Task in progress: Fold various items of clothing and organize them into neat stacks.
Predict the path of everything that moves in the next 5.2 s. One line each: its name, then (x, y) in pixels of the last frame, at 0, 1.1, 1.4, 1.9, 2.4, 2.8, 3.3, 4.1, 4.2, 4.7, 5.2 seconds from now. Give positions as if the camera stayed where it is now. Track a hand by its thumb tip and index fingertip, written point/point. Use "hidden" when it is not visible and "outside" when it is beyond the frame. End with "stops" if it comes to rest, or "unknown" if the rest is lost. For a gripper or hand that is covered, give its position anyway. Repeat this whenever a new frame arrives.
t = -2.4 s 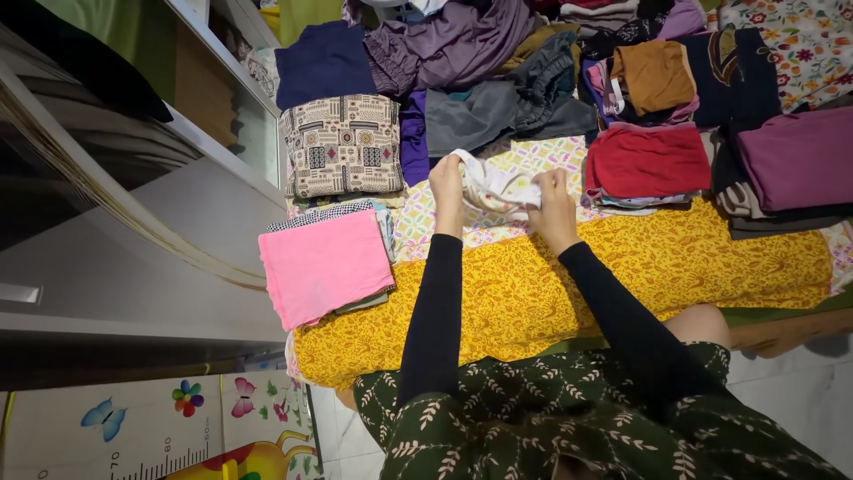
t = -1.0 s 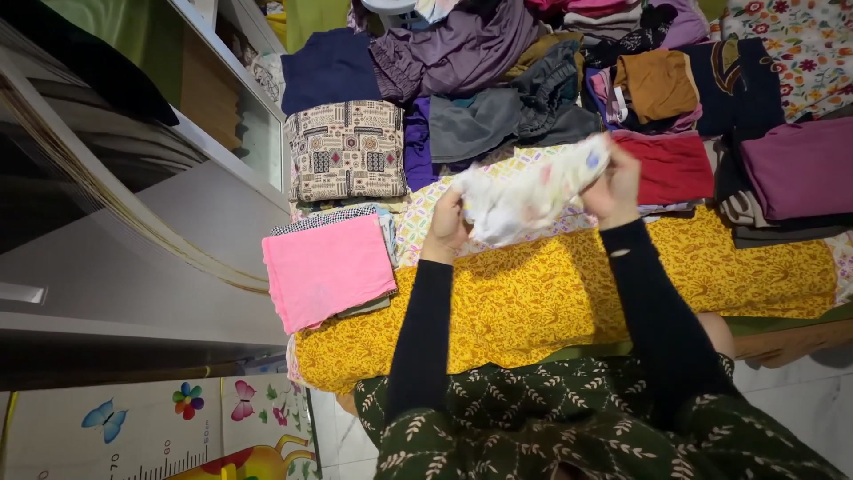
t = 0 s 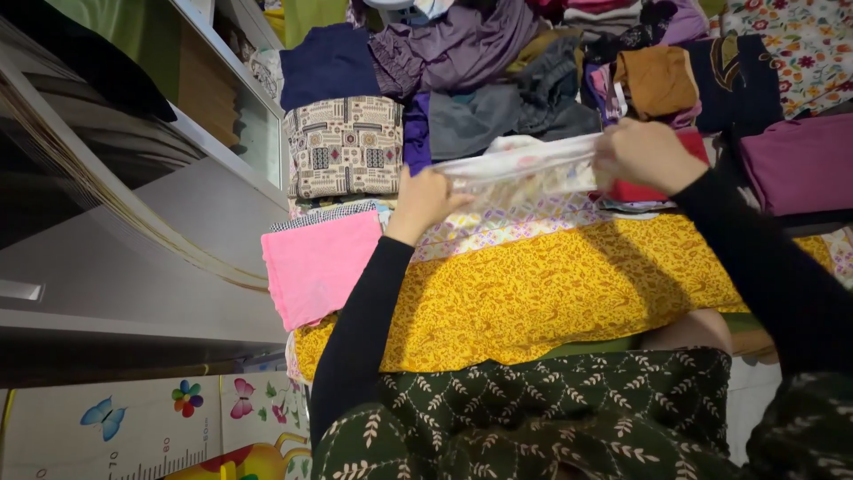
white floral-print underwear: (522, 176) (505, 202) (513, 216) (511, 234) (519, 241) (530, 219) (539, 249) (630, 163) (652, 159) (651, 165) (665, 170)
left hand: (466, 201)/(439, 190) (435, 189)/(437, 185) (444, 245)/(447, 239) (503, 215)/(501, 202) (508, 235)/(491, 220) (531, 202)/(534, 201) (531, 211)/(509, 166) (472, 201)/(454, 187) (463, 212)/(439, 191) (460, 212)/(438, 191) (461, 206)/(437, 185)
right hand: (603, 163)/(600, 144) (553, 144)/(547, 139) (574, 193)/(568, 192) (521, 220)/(516, 198) (539, 215)/(546, 190) (590, 203)/(542, 197) (534, 238)/(526, 238) (667, 152)/(648, 138) (688, 152)/(674, 137) (675, 165)/(694, 135) (604, 176)/(639, 139)

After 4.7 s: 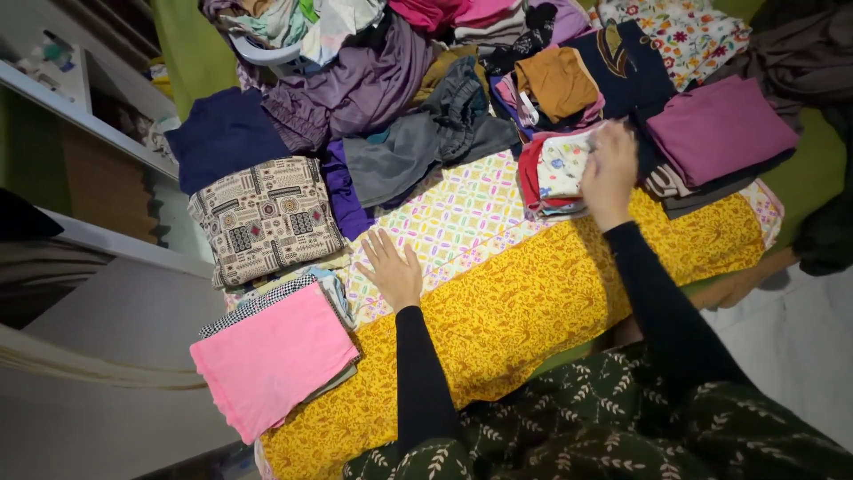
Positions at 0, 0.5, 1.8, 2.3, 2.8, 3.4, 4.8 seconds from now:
dark grey shorts: (429, 136) (429, 136) (478, 128) (486, 174) (464, 202) (463, 225) (480, 235)
left hand: (406, 245)/(379, 229) (405, 239)/(376, 224) (396, 232)/(383, 223) (431, 139)/(394, 80) (391, 176)/(392, 151) (414, 169)/(424, 167) (483, 247)/(475, 223)
right hand: (591, 156)/(600, 125) (532, 178)/(554, 137) (468, 48)/(464, 30) (454, 117)/(417, 93) (453, 119)/(455, 123) (480, 163)/(469, 153) (491, 165)/(481, 166)

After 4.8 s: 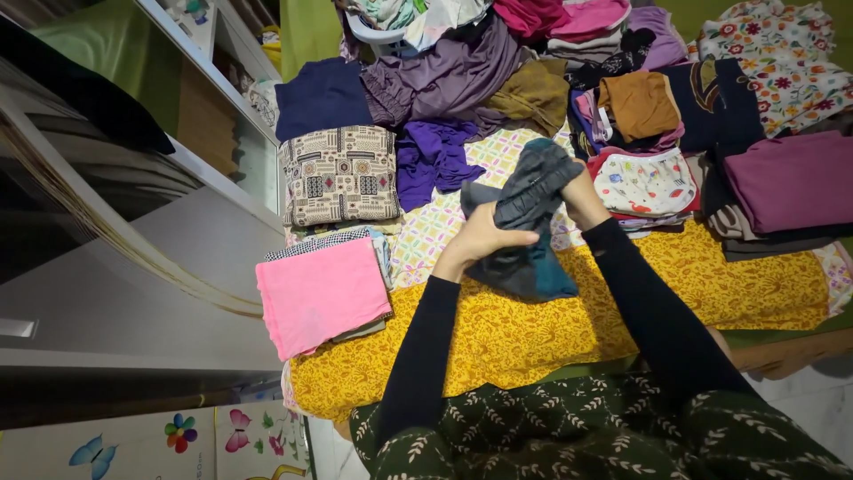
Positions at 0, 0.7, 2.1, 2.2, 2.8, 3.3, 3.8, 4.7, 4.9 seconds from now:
dark grey shorts: (525, 220) (515, 226) (494, 186) (502, 183) (507, 231) (518, 244) (526, 254) (516, 251) (510, 250)
left hand: (526, 229)/(523, 207) (489, 194)/(506, 182) (483, 171)/(497, 153) (461, 174)/(474, 144) (476, 169)/(487, 164) (517, 206)/(497, 177) (533, 204)/(531, 183) (476, 189)/(478, 169) (470, 187)/(474, 179)
right hand: (551, 160)/(540, 159) (519, 176)/(502, 179) (496, 177)/(497, 130) (518, 151)/(508, 137) (527, 165)/(519, 151) (521, 157)/(524, 139) (539, 139)/(540, 141) (519, 190)/(512, 166) (516, 176)/(501, 150)

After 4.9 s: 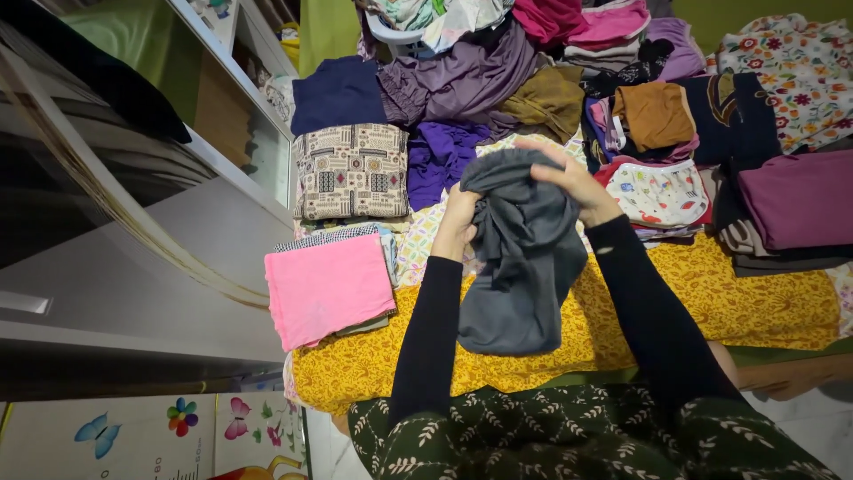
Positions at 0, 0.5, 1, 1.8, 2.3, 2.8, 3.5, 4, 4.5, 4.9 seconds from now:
dark grey shorts: (520, 248) (521, 249) (505, 232) (507, 229) (492, 197) (473, 160) (522, 158) (538, 150) (535, 172) (531, 145)
left hand: (483, 184)/(487, 176) (503, 194)/(517, 182) (471, 171)/(492, 165) (492, 146)/(489, 144) (440, 149)/(424, 146) (444, 87)/(420, 80) (503, 124)/(484, 100) (467, 167)/(455, 161) (474, 162)/(512, 166) (447, 125)/(446, 116)
right hand: (530, 174)/(516, 148) (516, 144)/(504, 138) (521, 157)/(518, 152) (492, 164)/(488, 93) (538, 123)/(533, 101) (554, 104)/(566, 73) (526, 101)/(526, 94) (573, 91)/(556, 60) (584, 91)/(562, 61) (617, 95)/(602, 70)

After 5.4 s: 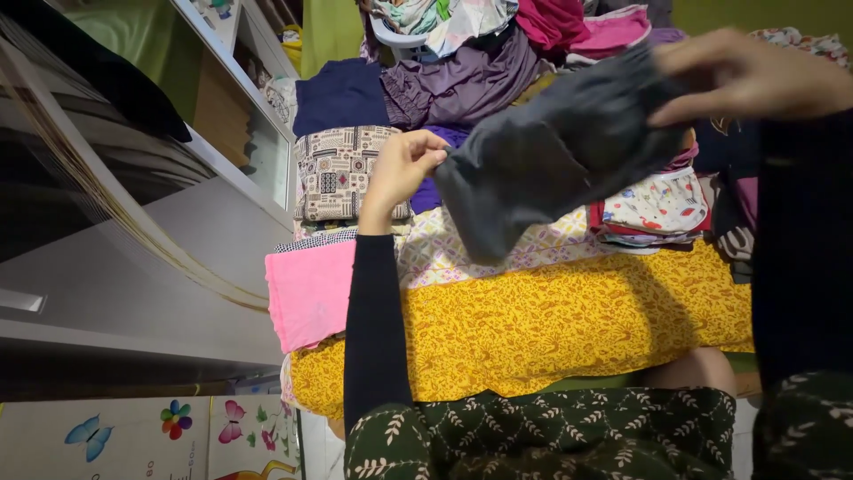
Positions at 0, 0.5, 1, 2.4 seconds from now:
dark grey shorts: (549, 149) (567, 87) (527, 239) (526, 231)
left hand: (439, 148)/(443, 142) (456, 94)/(459, 77) (457, 221)/(474, 215) (571, 319)/(553, 261)
right hand: (652, 125)/(618, 104) (709, 29)/(705, 12) (533, 359)/(517, 346) (578, 146)/(583, 146)

